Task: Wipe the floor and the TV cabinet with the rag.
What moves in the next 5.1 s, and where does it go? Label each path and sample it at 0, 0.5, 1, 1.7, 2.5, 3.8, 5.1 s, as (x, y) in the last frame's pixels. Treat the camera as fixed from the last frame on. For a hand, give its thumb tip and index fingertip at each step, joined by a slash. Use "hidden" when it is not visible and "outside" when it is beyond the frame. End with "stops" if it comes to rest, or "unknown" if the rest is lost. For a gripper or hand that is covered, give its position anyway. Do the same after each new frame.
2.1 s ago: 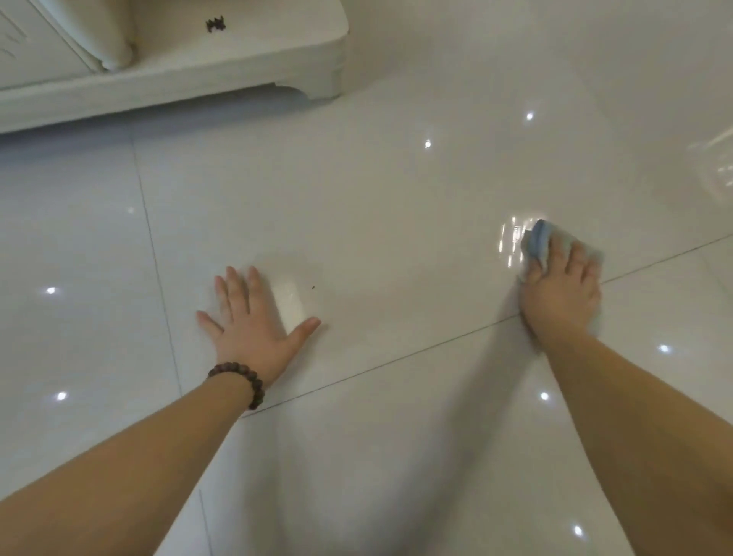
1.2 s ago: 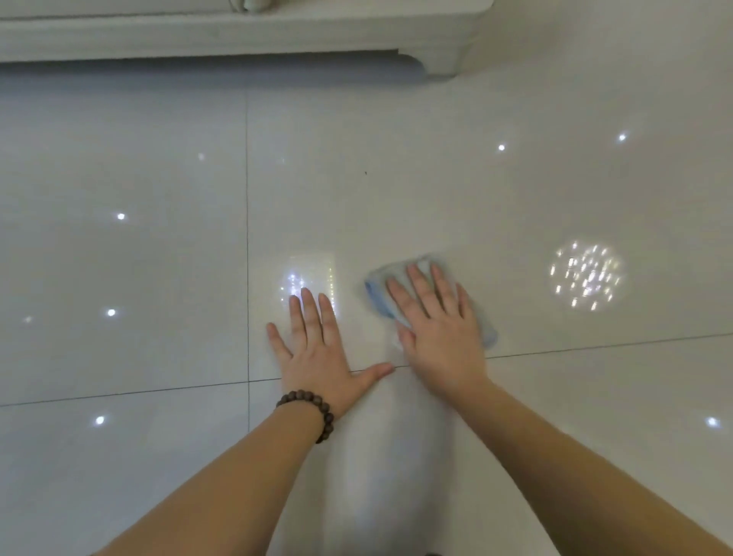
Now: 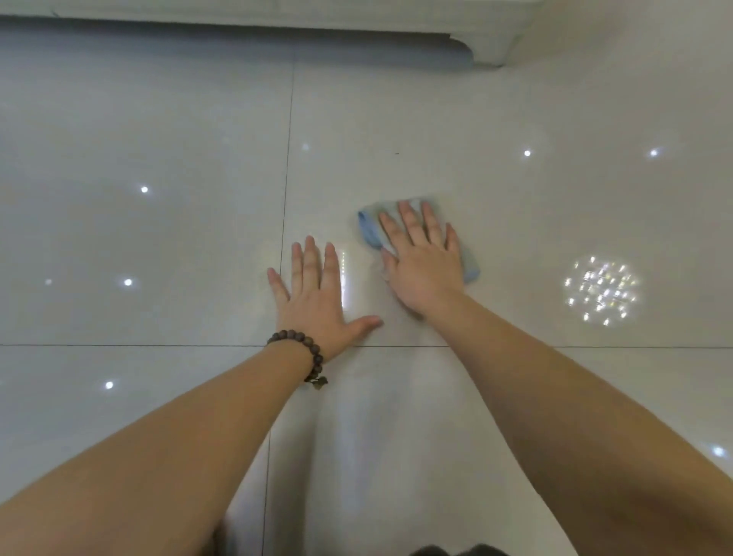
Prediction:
light blue rag: (417, 240) (403, 102) (386, 98) (525, 152) (385, 283) (476, 358) (349, 316)
left hand: (382, 315)/(325, 243) (358, 260)/(283, 191) (359, 257)/(282, 191) (363, 256)/(284, 191) (349, 263)/(286, 195) (313, 327)/(261, 280) (282, 316)/(244, 260)
right hand: (386, 253)/(386, 215) (377, 107)/(380, 76) (354, 97)/(366, 61) (501, 158)/(517, 130) (358, 297)/(363, 256) (451, 368)/(454, 321) (312, 333)/(328, 288)

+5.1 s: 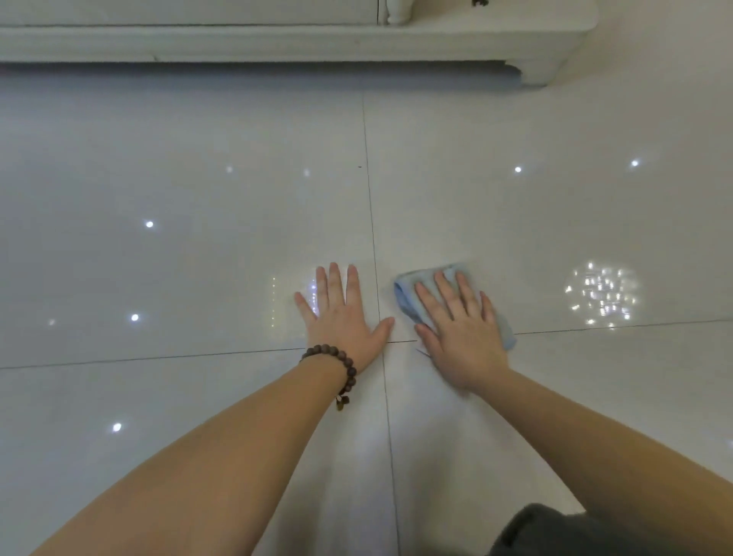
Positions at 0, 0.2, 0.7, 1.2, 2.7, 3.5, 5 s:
light blue rag: (450, 307) (435, 308) (435, 301) (464, 241) (332, 129) (453, 205) (333, 196)
left hand: (388, 312)/(347, 264) (340, 299)/(308, 243) (291, 286)/(266, 227) (304, 227)/(269, 177) (304, 245)/(267, 173) (302, 240)/(262, 170) (249, 267)/(208, 195)
right hand: (420, 325)/(424, 285) (427, 317)/(434, 284) (411, 305)/(432, 267) (438, 231)/(448, 204) (310, 131)/(312, 103) (420, 201)/(435, 188) (305, 197)/(312, 167)

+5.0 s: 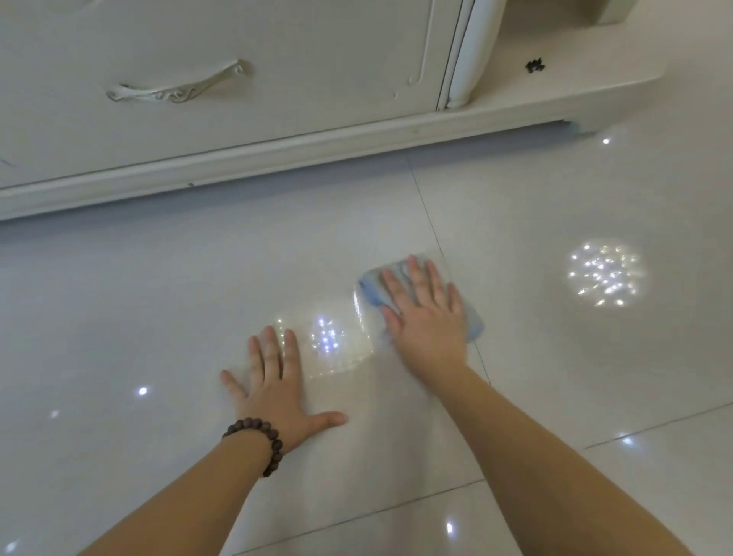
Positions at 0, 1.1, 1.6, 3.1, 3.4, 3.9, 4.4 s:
light blue rag: (419, 302) (378, 343) (452, 259) (269, 480) (504, 419) (235, 321) (267, 492)
left hand: (353, 411)/(283, 329) (336, 434)/(261, 347) (335, 451)/(264, 355) (191, 457)/(150, 419) (199, 462)/(155, 419) (168, 447)/(131, 410) (158, 407)/(103, 373)
right hand: (389, 308)/(387, 271) (348, 362)/(345, 322) (423, 260)/(423, 229) (238, 518)/(217, 476) (475, 413)/(490, 371) (204, 346)/(195, 313) (235, 531)/(221, 482)

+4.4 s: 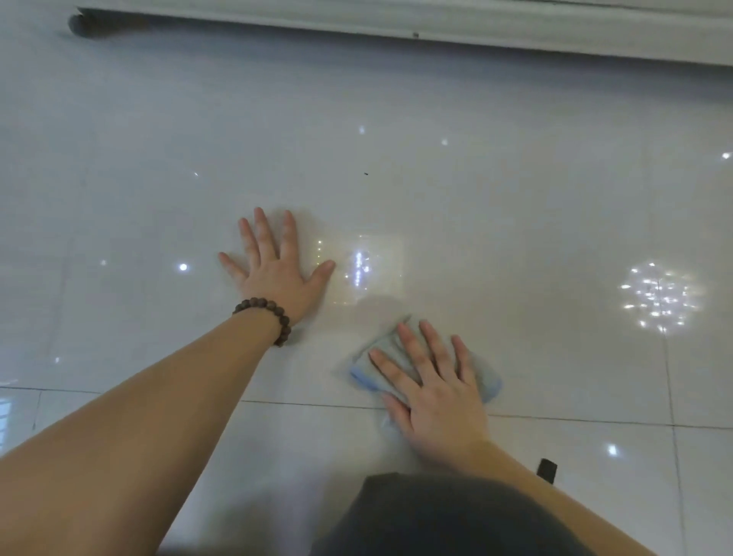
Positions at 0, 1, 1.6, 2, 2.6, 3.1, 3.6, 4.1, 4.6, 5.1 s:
light blue rag: (423, 367) (382, 94) (467, 123) (442, 116) (392, 163) (424, 302) (430, 341) (401, 242) (381, 367) (392, 393)
left hand: (333, 260)/(286, 211) (348, 268)/(277, 200) (350, 266)/(276, 198) (351, 267)/(277, 199) (350, 268)/(277, 203) (351, 275)/(278, 200) (343, 285)/(282, 214) (294, 367)/(226, 296) (291, 365)/(225, 297) (279, 365)/(210, 300)
right hand: (386, 390)/(378, 345) (350, 97)/(351, 66) (434, 114)/(449, 84) (414, 117)/(419, 83) (363, 172)/(362, 137) (387, 298)/(406, 262) (397, 351)/(404, 310) (366, 243)/(377, 208) (347, 350)/(377, 317) (355, 392)/(372, 352)

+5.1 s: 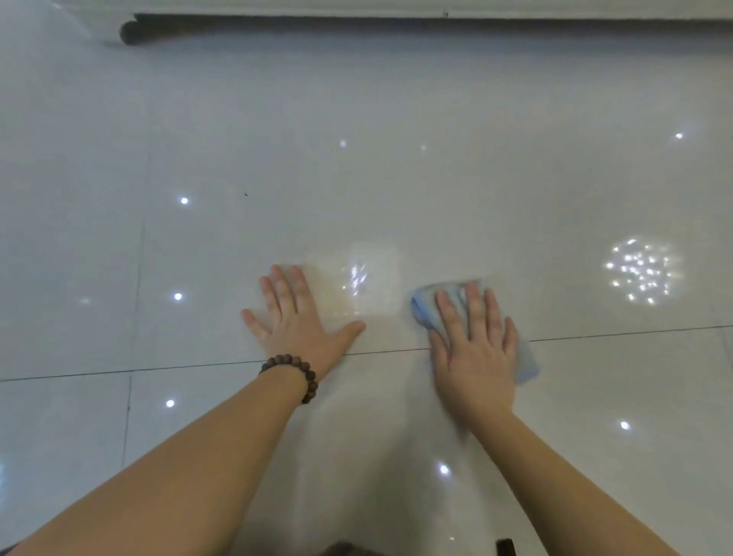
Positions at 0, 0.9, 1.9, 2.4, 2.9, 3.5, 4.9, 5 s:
light blue rag: (471, 328) (289, 274) (296, 210) (261, 220) (249, 192) (287, 210) (364, 287) (309, 307)
left hand: (363, 316)/(290, 264) (196, 261)/(129, 182) (208, 266)/(135, 186) (211, 263)/(134, 184) (211, 265)/(133, 184) (208, 271)/(144, 189) (103, 292)/(63, 247) (78, 288)/(36, 245)
right hand: (436, 333)/(444, 296) (260, 293)/(264, 251) (265, 219)/(276, 185) (246, 252)/(223, 224) (235, 218)/(218, 188) (263, 230)/(258, 197) (335, 284)/(357, 252) (277, 306)/(298, 270)

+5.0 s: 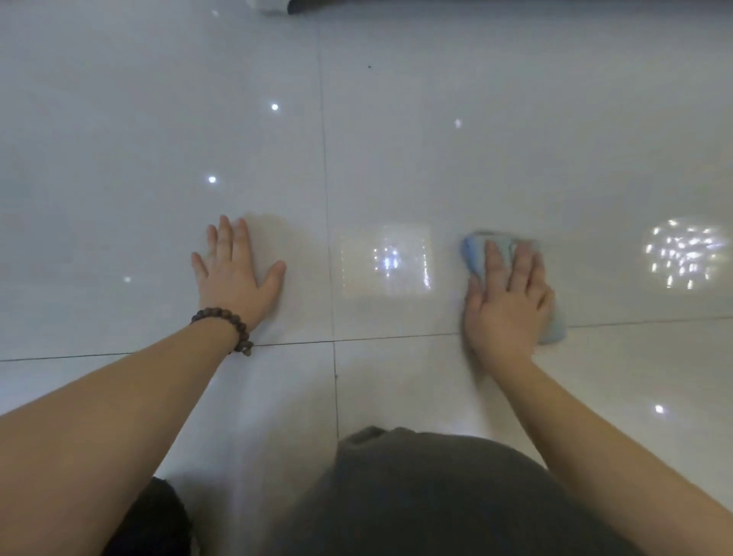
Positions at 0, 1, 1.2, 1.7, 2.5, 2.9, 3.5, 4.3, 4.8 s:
light blue rag: (511, 283) (317, 228) (296, 71) (259, 104) (483, 390) (355, 414) (593, 411) (457, 430) (386, 354)
left hand: (278, 262)/(237, 220) (227, 255)/(195, 159) (228, 259)/(198, 164) (230, 259)/(193, 160) (260, 272)/(234, 193) (390, 339)/(371, 260) (497, 419)/(525, 300) (393, 367)/(400, 251) (264, 352)/(229, 269)
right hand: (475, 282)/(492, 247) (292, 246)/(285, 218) (266, 66)/(275, 38) (233, 109)/(236, 73) (455, 380)/(477, 349) (323, 418)/(327, 376) (565, 417)/(575, 380) (424, 437)/(427, 398) (360, 359)/(366, 322)

